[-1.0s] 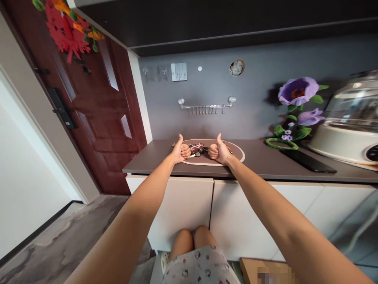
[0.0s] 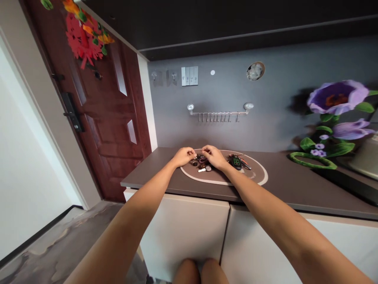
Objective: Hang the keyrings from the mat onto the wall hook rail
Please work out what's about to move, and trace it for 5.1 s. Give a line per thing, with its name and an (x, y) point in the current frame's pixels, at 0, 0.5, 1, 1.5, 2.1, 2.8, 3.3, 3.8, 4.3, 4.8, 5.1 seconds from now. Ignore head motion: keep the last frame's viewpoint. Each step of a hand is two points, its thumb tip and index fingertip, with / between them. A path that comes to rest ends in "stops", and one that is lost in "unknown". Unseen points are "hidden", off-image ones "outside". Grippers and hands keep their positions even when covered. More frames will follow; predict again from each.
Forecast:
small keyring with black-headed key: hidden hidden hidden (196, 158) (195, 155) (200, 145) (199, 125) stops
left hand: (198, 155)/(196, 157) (196, 162)/(194, 163) (195, 161)/(194, 162) (195, 153)/(194, 154) (195, 151)/(194, 151) (193, 136)/(194, 140) (190, 141)/(191, 145) (190, 142)/(191, 145) (190, 142)/(192, 145) (191, 143)/(192, 145) (192, 146)/(195, 147)
right hand: (203, 151)/(202, 152) (203, 155)/(202, 158) (202, 155)/(201, 158) (200, 156)/(198, 156) (197, 153)/(197, 154) (203, 141)/(202, 143) (203, 121)/(202, 123) (202, 120)/(201, 121) (202, 121)/(200, 123) (201, 125)/(200, 126) (201, 130)/(201, 127)

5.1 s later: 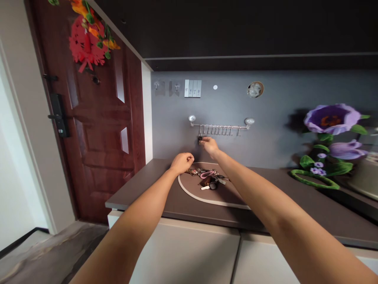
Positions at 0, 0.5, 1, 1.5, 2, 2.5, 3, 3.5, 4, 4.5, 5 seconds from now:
keyring with silver key: hidden hidden hidden hidden hidden (197, 168) (197, 168) (196, 166) (201, 160) (207, 153) (207, 143)
keyring with long brown fob: (193, 172) (193, 172) (194, 171) (194, 170) (195, 169) (192, 169) (193, 169) (191, 165) (190, 160) (192, 162) (192, 163)
left hand: (193, 159)/(195, 161) (197, 169)/(196, 169) (194, 173)/(195, 171) (192, 169)/(193, 168) (194, 164)/(195, 163) (196, 159)/(196, 163) (200, 159)/(198, 164) (196, 156)/(195, 155) (192, 151)/(192, 149) stops
right hand: (201, 142)/(201, 139) (203, 159)/(200, 156) (202, 165)/(200, 165) (201, 168)/(200, 168) (200, 168)/(198, 167) (199, 166)/(198, 165) (198, 164)/(199, 166) (199, 164)/(199, 166) (203, 157)/(203, 158) (208, 150)/(208, 153) (210, 140)/(209, 141)

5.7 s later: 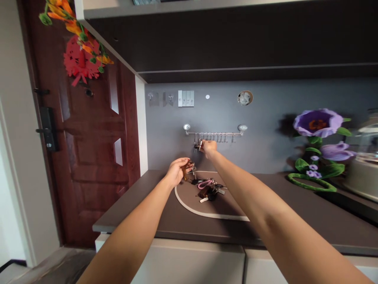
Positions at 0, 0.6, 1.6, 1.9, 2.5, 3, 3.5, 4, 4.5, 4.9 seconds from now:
keyring with long brown fob: (188, 171) (187, 170) (188, 170) (188, 169) (184, 177) (190, 178) (188, 177) (191, 175) (202, 152) (201, 150)
left hand: (188, 161)/(189, 159) (185, 160)/(186, 158) (186, 160)/(188, 158) (187, 159)/(189, 158) (191, 164)/(193, 165) (197, 167)/(198, 167) (195, 163)/(195, 163) (195, 163)/(195, 162) (193, 164)/(194, 165) (194, 166)/(195, 167)
right hand: (202, 140)/(201, 142) (201, 144)/(201, 145) (194, 166)/(194, 165) (196, 165)/(195, 166) (202, 161)/(200, 163) (199, 162)/(198, 162) (197, 163)/(197, 165) (199, 162)/(199, 164) (207, 146)/(207, 146) (207, 140)/(207, 141)

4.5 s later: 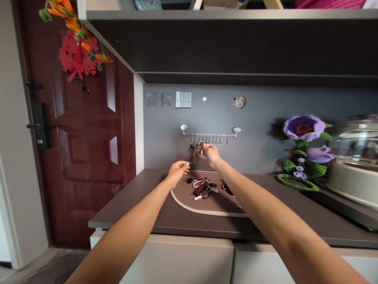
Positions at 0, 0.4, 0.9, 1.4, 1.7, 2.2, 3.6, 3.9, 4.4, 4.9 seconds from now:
keyring with black and silver keys: (190, 181) (190, 181) (190, 181) (190, 181) (190, 181) (190, 181) (189, 181) (189, 177) (192, 172) (192, 172)
left hand: (189, 164)/(190, 164) (189, 165)/(190, 167) (189, 166)/(190, 167) (189, 166)/(189, 168) (188, 167)/(189, 169) (190, 171)/(190, 170) (188, 176)/(189, 179) (188, 171)/(188, 177) (191, 167)/(192, 171) (193, 166)/(193, 171)
right hand: (202, 146)/(203, 147) (203, 141)/(203, 142) (202, 142)/(203, 142) (202, 145)/(203, 146) (202, 146)/(202, 147) (202, 153)/(202, 152) (198, 174)/(195, 173) (197, 173)/(194, 172) stops

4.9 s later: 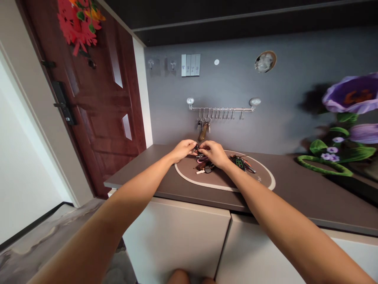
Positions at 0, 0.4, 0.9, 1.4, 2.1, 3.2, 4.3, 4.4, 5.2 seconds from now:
keyring with black and silver keys: (197, 148) (197, 147) (197, 148) (203, 149) (214, 127) (212, 124) stops
left hand: (198, 142)/(199, 147) (197, 141)/(198, 146) (196, 143)/(196, 148) (199, 149)/(198, 154) (198, 150)/(199, 154) (197, 151)/(198, 155) (199, 151)/(201, 150) (200, 150)/(202, 150) (206, 155)/(207, 156)
right hand: (200, 150)/(200, 149) (201, 148)/(199, 149) (204, 145)/(202, 145) (207, 144)/(206, 146) (217, 124)/(217, 125) (215, 120)/(214, 119) unknown

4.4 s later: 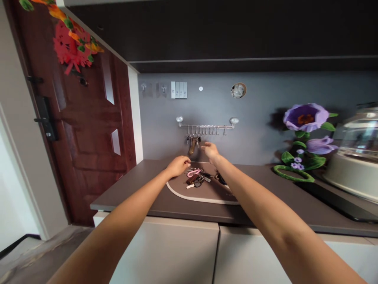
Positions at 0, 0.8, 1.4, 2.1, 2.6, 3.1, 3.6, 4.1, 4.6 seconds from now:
keyring with several silver keys: hidden hidden (195, 166) (193, 161) (192, 160) (193, 159) (196, 160) (198, 159) (201, 152)
left hand: (190, 164)/(191, 164) (195, 169)/(196, 169) (192, 165)/(193, 166) (191, 156)/(191, 157) (193, 156)/(192, 156) (192, 154)/(191, 154) (196, 160)/(195, 157) (196, 160)/(196, 159) (196, 162)/(198, 164)

